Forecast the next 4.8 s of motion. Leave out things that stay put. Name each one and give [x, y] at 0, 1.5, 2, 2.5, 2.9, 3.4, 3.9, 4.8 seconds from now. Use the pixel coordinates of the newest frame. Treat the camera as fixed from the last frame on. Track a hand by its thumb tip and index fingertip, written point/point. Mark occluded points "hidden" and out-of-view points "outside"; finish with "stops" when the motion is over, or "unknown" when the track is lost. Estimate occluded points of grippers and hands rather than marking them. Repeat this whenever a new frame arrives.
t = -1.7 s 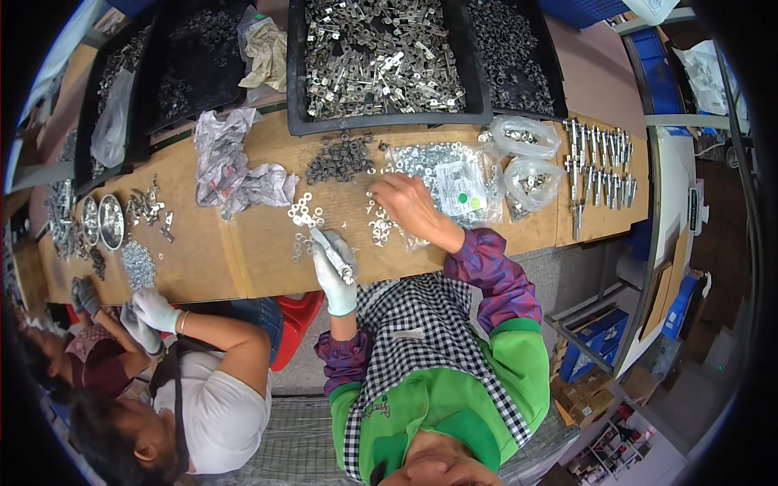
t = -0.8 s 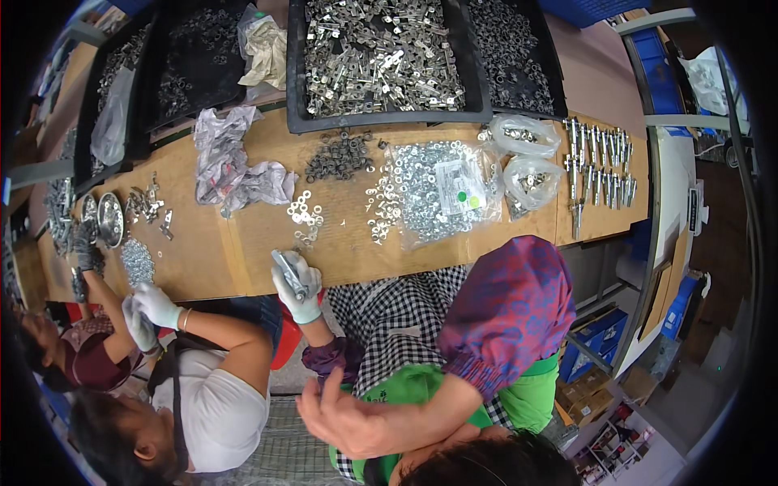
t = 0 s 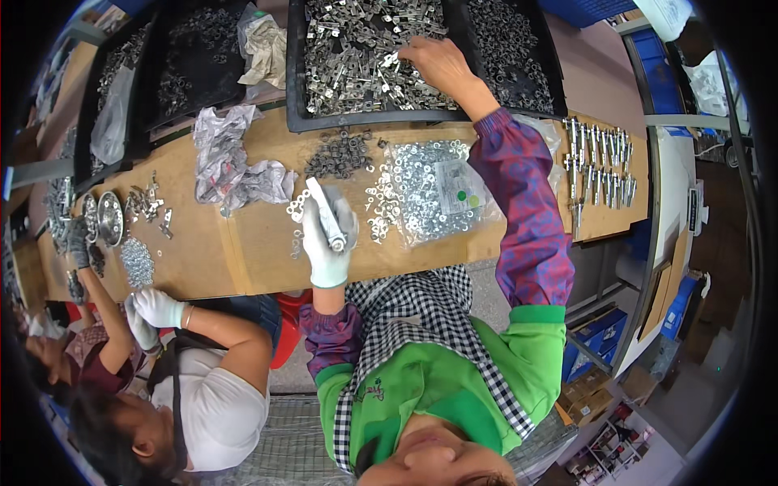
silver metal hinge assembly: [326, 215] [342, 216] [357, 227] [338, 230] [302, 251] [300, 248] [292, 251] [314, 234]
small metal bracket: [391, 60] [350, 237] [364, 255] [349, 252] [311, 263] [310, 261] [303, 262] hidden
left hand: [307, 199]/[336, 199] [318, 198]/[339, 183] [345, 220]/[352, 202] [315, 221]/[331, 204] [283, 241]/[304, 221] [279, 238]/[299, 217] [272, 246]/[284, 224] [294, 227]/[310, 206]
right hand: [416, 57]/[405, 52] [381, 227]/[371, 223] [373, 245]/[361, 240] [364, 264]/[346, 238] [380, 208]/[375, 200] [334, 211]/[325, 205] [321, 209]/[317, 206] [346, 257]/[334, 249]

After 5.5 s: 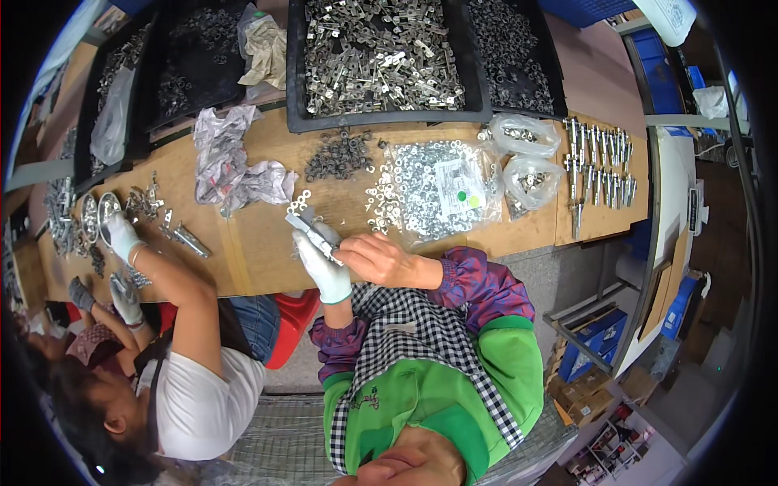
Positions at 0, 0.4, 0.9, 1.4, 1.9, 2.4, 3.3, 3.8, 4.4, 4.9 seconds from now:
left hand: [298, 233]/[311, 214] [296, 234]/[316, 218] [297, 235]/[318, 228] [306, 230]/[320, 215] [308, 227]/[323, 212] [311, 221]/[326, 207] [295, 221]/[316, 210] [299, 222]/[321, 213] [308, 225]/[318, 208] [305, 227]/[322, 213]
right hand: [350, 265]/[342, 253] [350, 262]/[342, 252] [350, 259]/[342, 251] [345, 254]/[342, 248] [349, 256]/[343, 246] [349, 255]/[345, 250] [397, 215]/[390, 208] [392, 213]/[389, 207] [356, 261]/[344, 253] [357, 264]/[348, 252]

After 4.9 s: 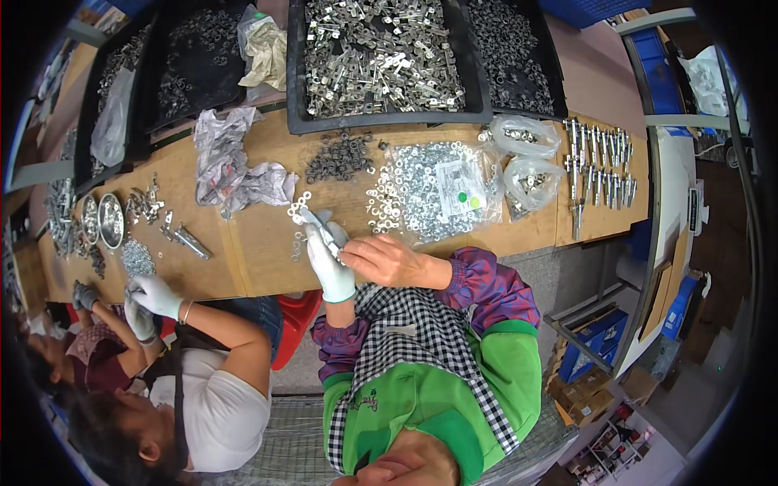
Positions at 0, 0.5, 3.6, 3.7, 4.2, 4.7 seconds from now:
right hand: [358, 266]/[349, 253] [360, 265]/[348, 253] [359, 266]/[351, 253] [359, 266]/[352, 254] [356, 264]/[344, 254] [339, 266]/[333, 246]

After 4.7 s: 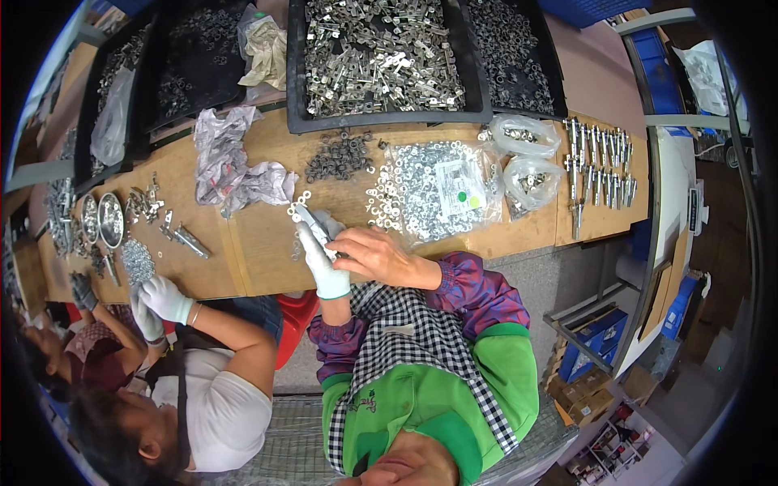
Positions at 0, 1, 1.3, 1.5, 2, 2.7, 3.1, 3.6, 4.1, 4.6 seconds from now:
silver metal hinge assembly: [316, 231] [319, 234] [318, 234] [325, 231] [330, 230] [340, 231] [349, 227] stops
left hand: [299, 227]/[314, 207] [296, 223]/[323, 216] [296, 223]/[321, 213] [304, 221]/[328, 209] [311, 223]/[333, 210] [317, 222]/[344, 212] [328, 215]/[356, 211] stops
right hand: [339, 265]/[332, 245] [394, 209]/[384, 202] [379, 212]/[375, 205] [366, 230]/[364, 225] [366, 258]/[355, 250] [492, 169]/[492, 160] [499, 167]/[497, 165] [493, 163]/[491, 160] [494, 165]/[492, 164] [498, 170]/[495, 166]

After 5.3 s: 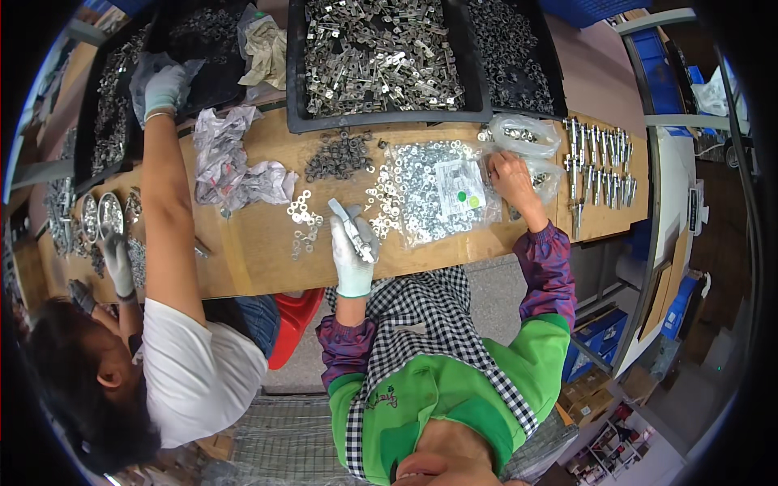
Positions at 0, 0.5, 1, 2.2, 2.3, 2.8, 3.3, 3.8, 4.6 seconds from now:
silver metal hinge assembly: [351, 231] [367, 228] [352, 230] [354, 230] [355, 231] [348, 231] stops
left hand: [328, 220]/[358, 210] [348, 213]/[376, 205] [333, 221]/[354, 209] [355, 230]/[344, 211] [364, 232]/[347, 210] [332, 223]/[349, 213] stops
right hand: [496, 170]/[495, 167] [415, 234]/[405, 228] [383, 265]/[371, 260] [382, 262]/[372, 256] [380, 260]/[371, 255] [376, 267]/[360, 262] [376, 262]/[366, 255] [377, 257]/[368, 251] [382, 255]/[370, 247]

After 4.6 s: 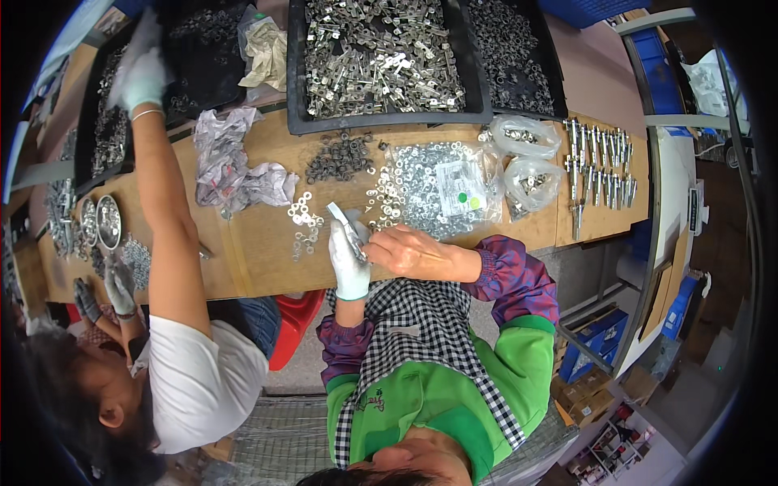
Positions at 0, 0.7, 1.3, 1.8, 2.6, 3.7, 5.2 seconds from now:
right hand: [383, 255]/[371, 248] [382, 257]/[368, 246] [381, 253]/[370, 245] [377, 256]/[372, 251] [374, 261]/[364, 255] [373, 255]/[371, 251] [368, 261]/[382, 247]

